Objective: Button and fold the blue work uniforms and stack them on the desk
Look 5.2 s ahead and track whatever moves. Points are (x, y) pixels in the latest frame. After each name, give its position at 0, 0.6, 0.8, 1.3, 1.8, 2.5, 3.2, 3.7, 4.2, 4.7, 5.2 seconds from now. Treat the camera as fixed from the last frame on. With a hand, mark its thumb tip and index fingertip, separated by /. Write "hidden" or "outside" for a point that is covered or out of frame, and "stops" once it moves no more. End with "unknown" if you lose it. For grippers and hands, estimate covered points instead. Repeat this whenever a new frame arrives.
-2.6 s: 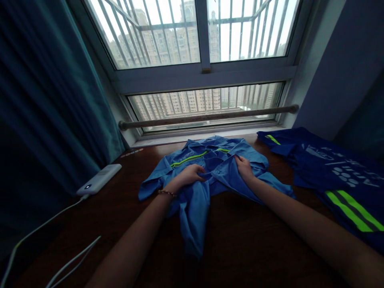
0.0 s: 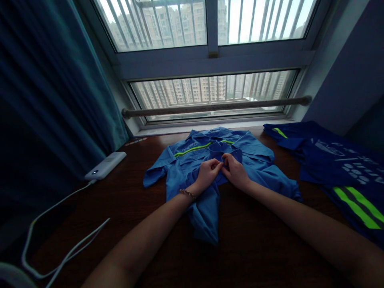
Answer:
light blue work shirt with thin neon stripes: (214, 161) (213, 161) (213, 161) (212, 165) (214, 160) (139, 115) (142, 146) (134, 148) (133, 152) (128, 149) (128, 149)
left hand: (223, 164)/(223, 167) (202, 187)/(207, 158) (197, 183)/(192, 156) (204, 168)/(203, 169) (217, 155)/(218, 150) (146, 126)/(136, 115) (158, 154)/(153, 139) (153, 154)/(157, 152) (165, 148)/(165, 142) (192, 155)/(192, 149) (190, 155)/(190, 157)
right hand: (223, 166)/(221, 160) (260, 137)/(256, 135) (252, 144)/(253, 138) (227, 158)/(223, 157) (216, 174)/(213, 165) (212, 184)/(204, 179) (210, 186)/(204, 183) (210, 186)/(204, 184) (210, 186)/(204, 184) (211, 185)/(205, 183) (278, 144)/(290, 139)

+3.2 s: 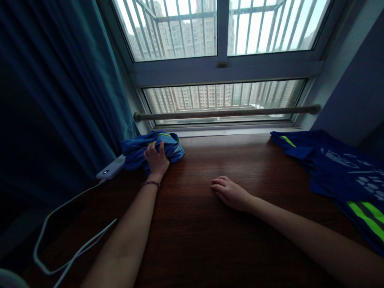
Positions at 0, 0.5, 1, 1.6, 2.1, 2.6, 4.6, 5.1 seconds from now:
light blue work shirt with thin neon stripes: (152, 149) (144, 151) (144, 154) (140, 151) stops
dark blue work shirt with double neon stripes: (348, 174) (348, 174) (348, 174) (348, 174) (348, 174) outside hidden (277, 225)
left hand: (166, 157)/(163, 143) (161, 157)/(165, 155) (173, 151)/(174, 146) (199, 159)/(199, 154) (197, 160)/(197, 161) (198, 161)/(198, 165) (178, 145)/(183, 137) unknown
right hand: (217, 192)/(211, 189) (217, 192)/(211, 189) (217, 192)/(210, 189) (218, 191)/(212, 188) (287, 152)/(299, 148) (296, 155)/(297, 157) outside unknown

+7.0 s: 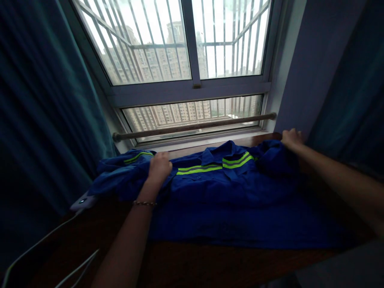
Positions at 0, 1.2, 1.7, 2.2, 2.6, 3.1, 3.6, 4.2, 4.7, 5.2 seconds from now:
left hand: (170, 163)/(169, 157) (223, 163)/(221, 169) (217, 159)/(213, 163) (220, 162)/(215, 164) (220, 162)/(215, 165) (219, 163)/(218, 166) (220, 160)/(220, 162) (232, 171)/(227, 173) (221, 165)/(215, 168) (223, 166)/(214, 169)

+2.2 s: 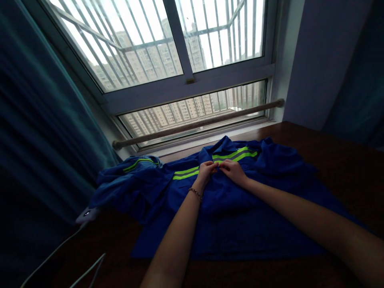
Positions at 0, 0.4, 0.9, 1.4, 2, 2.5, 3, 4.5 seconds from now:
left hand: (220, 163)/(215, 166) (220, 163)/(215, 167) (220, 164)/(219, 168) (220, 161)/(221, 163) (234, 175)/(228, 176) (221, 167)/(216, 170) (224, 167)/(215, 172) (226, 165)/(225, 169)
right hand: (221, 168)/(218, 167) (220, 168)/(219, 168) (221, 167)/(222, 169) (223, 165)/(224, 165) (237, 146)/(237, 148) (222, 173)/(220, 173) (222, 171)/(221, 173) (232, 156)/(232, 163)

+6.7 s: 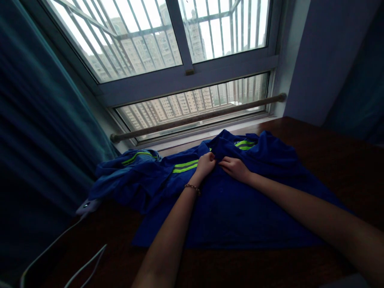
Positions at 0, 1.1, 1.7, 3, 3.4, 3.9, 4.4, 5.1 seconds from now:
left hand: (216, 160)/(215, 160) (218, 166)/(215, 162) (220, 166)/(215, 163) (228, 168)/(226, 168) (235, 165)/(230, 151) (231, 170)/(224, 173) (223, 164)/(221, 167) (225, 164)/(222, 168)
right hand: (222, 167)/(219, 166) (222, 168)/(218, 167) (222, 167)/(221, 169) (223, 168)/(219, 155) (230, 151)/(228, 152) (239, 141)/(237, 143) (223, 164)/(220, 161) (225, 168)/(225, 170)

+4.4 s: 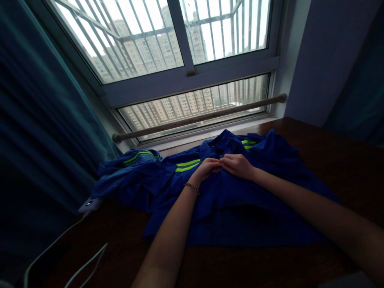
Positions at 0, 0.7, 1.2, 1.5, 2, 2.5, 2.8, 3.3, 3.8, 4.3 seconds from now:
left hand: (223, 164)/(221, 167) (225, 164)/(222, 168) (226, 165)/(224, 170) (226, 165)/(224, 170) (229, 165)/(226, 170) (224, 178)/(226, 175) (230, 168)/(230, 168) (232, 164)/(230, 167) (223, 164)/(223, 167) (224, 164)/(223, 168)
right hand: (223, 163)/(220, 161) (225, 168)/(226, 170) (224, 170)/(224, 168) (222, 175)/(217, 164) (222, 173)/(226, 169) (227, 155)/(234, 157) (241, 138)/(246, 145) (236, 142)/(238, 140) (223, 167)/(223, 168) (225, 167)/(225, 168)

